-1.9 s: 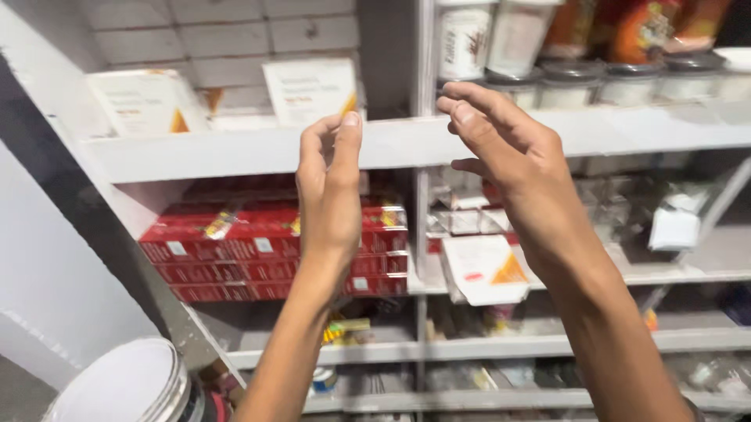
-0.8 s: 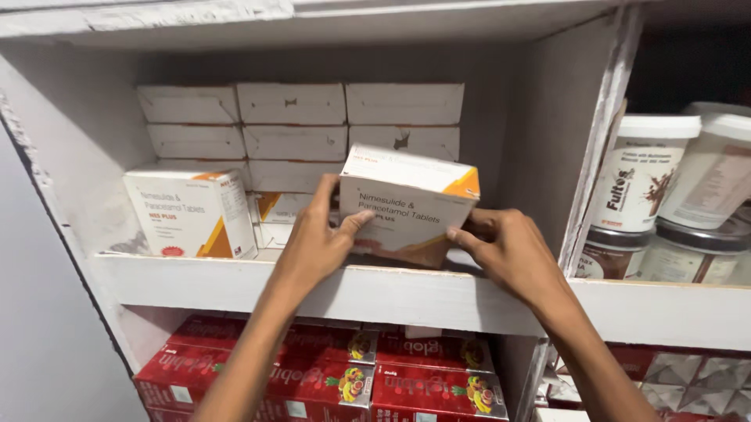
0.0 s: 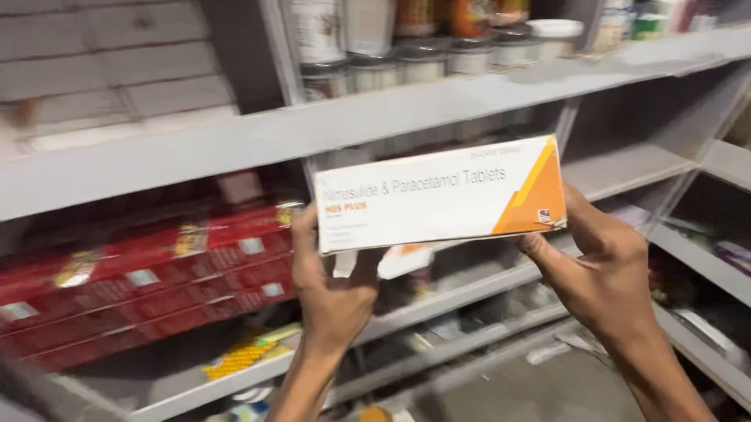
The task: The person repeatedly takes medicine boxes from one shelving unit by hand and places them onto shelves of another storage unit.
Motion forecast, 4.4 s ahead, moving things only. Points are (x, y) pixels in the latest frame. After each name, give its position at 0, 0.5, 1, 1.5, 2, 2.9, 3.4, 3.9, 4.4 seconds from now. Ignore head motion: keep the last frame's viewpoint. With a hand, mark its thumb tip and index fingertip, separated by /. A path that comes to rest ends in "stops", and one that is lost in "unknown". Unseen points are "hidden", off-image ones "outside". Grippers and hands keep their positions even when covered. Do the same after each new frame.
white and orange NES Plus box with brown tape: (440, 197) outside outside outside outside outside hidden hidden hidden
left hand: (376, 233)/(329, 187) outside outside outside outside outside outside outside (587, 379)/(510, 326)
right hand: (515, 223)/(529, 161) outside outside outside outside outside outside outside outside/(737, 234)

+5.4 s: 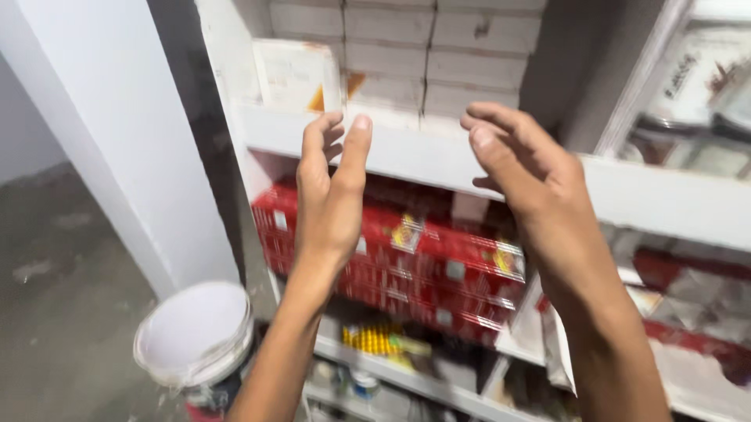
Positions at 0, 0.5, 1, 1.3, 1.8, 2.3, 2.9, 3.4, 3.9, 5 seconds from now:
white and orange NES Plus box: (297, 77) (269, 72) (258, 66) (275, 59) (366, 80) hidden hidden hidden hidden hidden
left hand: (360, 123)/(347, 114) (311, 46)/(289, 24) (280, 55)/(281, 63) (273, 58)/(241, 25) (346, 81)/(401, 77) outside unknown
right hand: (483, 132)/(469, 106) (370, 50)/(397, 39) (297, 108)/(333, 56) (305, 67)/(340, 37) (471, 55)/(510, 32) unknown

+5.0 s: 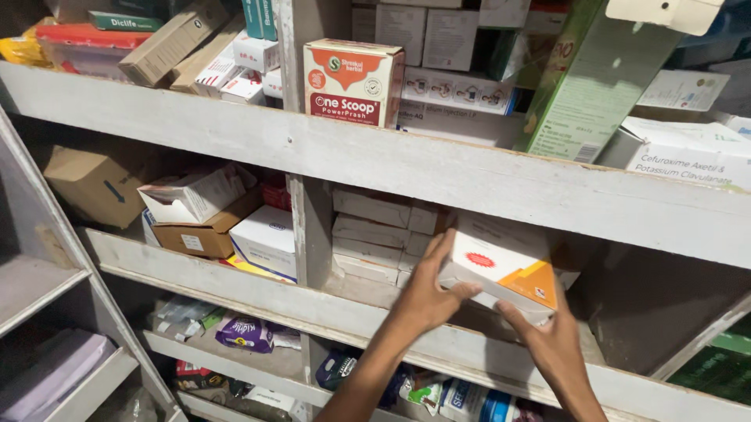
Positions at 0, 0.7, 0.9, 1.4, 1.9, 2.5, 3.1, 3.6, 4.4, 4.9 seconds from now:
white and orange NES Plus box: (499, 267) (562, 268) (548, 253) (554, 246) (555, 280) hidden hidden hidden hidden hidden
left hand: (482, 291)/(453, 232) (544, 276)/(512, 255) (518, 270)/(489, 254) (518, 254)/(483, 209) (373, 345)/(367, 334) unknown
right hand: (502, 308)/(530, 275) (563, 294)/(591, 292) (550, 278)/(577, 294) (536, 256)/(589, 231) (451, 315)/(440, 290) unknown

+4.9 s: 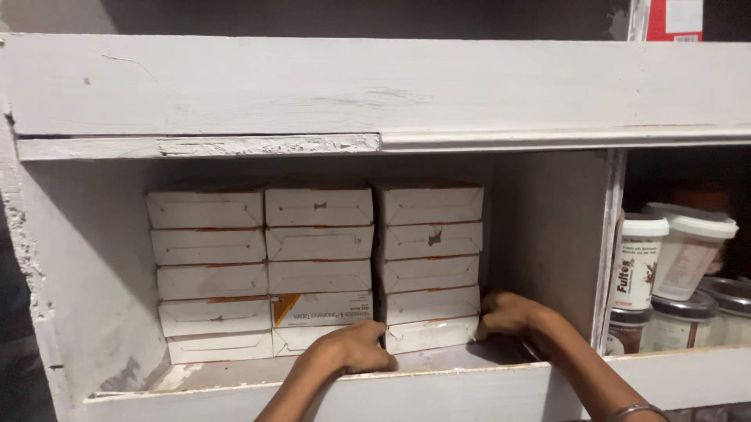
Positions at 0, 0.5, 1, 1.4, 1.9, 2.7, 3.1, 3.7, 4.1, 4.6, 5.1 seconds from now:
white and orange NES Plus box: (431, 204) (421, 202) (425, 201) (435, 193) (443, 213) (514, 269) outside hidden hidden hidden hidden
white and orange NES Plus box with torn flap: (432, 239) (422, 241) (425, 241) (434, 234) (444, 262) (442, 250) (440, 243) stops
stack of white medicine boxes: (432, 305) (422, 315) (426, 314) (432, 307) (444, 329) (417, 300) (405, 287) stops
left hand: (389, 366)/(377, 344) (363, 346)/(364, 359) (363, 324)/(368, 340) (363, 323)/(371, 333) (341, 273)/(346, 298) (387, 361)/(380, 244) outside/(494, 374) unknown
right hand: (483, 335)/(478, 326) (495, 336)/(475, 341) (482, 304)/(486, 294) (477, 282)/(473, 306) (501, 258)/(506, 290) outside/(601, 244) unknown

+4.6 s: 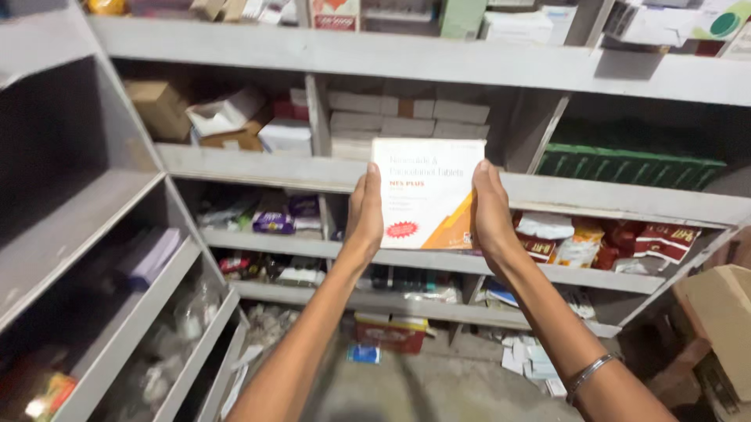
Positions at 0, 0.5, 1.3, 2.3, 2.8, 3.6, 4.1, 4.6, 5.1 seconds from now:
white and orange NES Plus box: (427, 195) (461, 172) (441, 102) (358, 100) (368, 82) stops
left hand: (370, 169)/(390, 172) (426, 152)/(436, 163) (434, 114)/(415, 114) (350, 115)/(342, 110) (372, 100)/(355, 96) (160, 229)/(157, 218) unknown
right hand: (485, 169)/(464, 167) (495, 151)/(477, 163) (462, 103)/(458, 113) (355, 99)/(377, 77) (372, 87)/(372, 94) (324, 125)/(283, 127) unknown

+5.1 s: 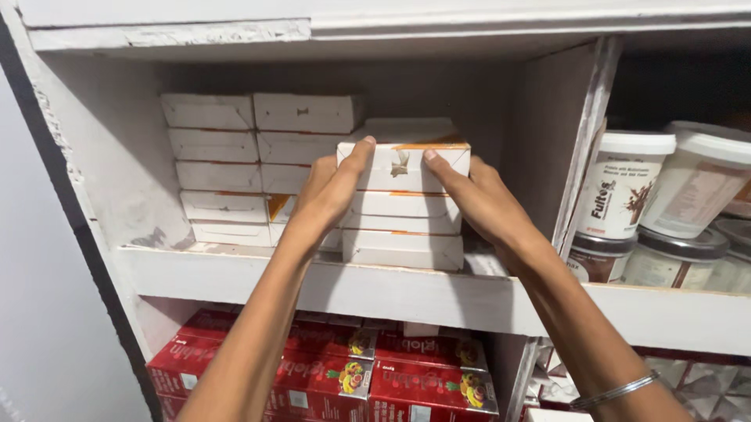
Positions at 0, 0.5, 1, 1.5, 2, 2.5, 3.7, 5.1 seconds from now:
white and orange NES Plus box with torn flap: (404, 162) (520, 242) outside hidden hidden hidden hidden hidden
left hand: (366, 142)/(369, 180) (499, 386)/(453, 277) unknown
right hand: (431, 158)/(427, 168) (588, 376)/(672, 225) unknown

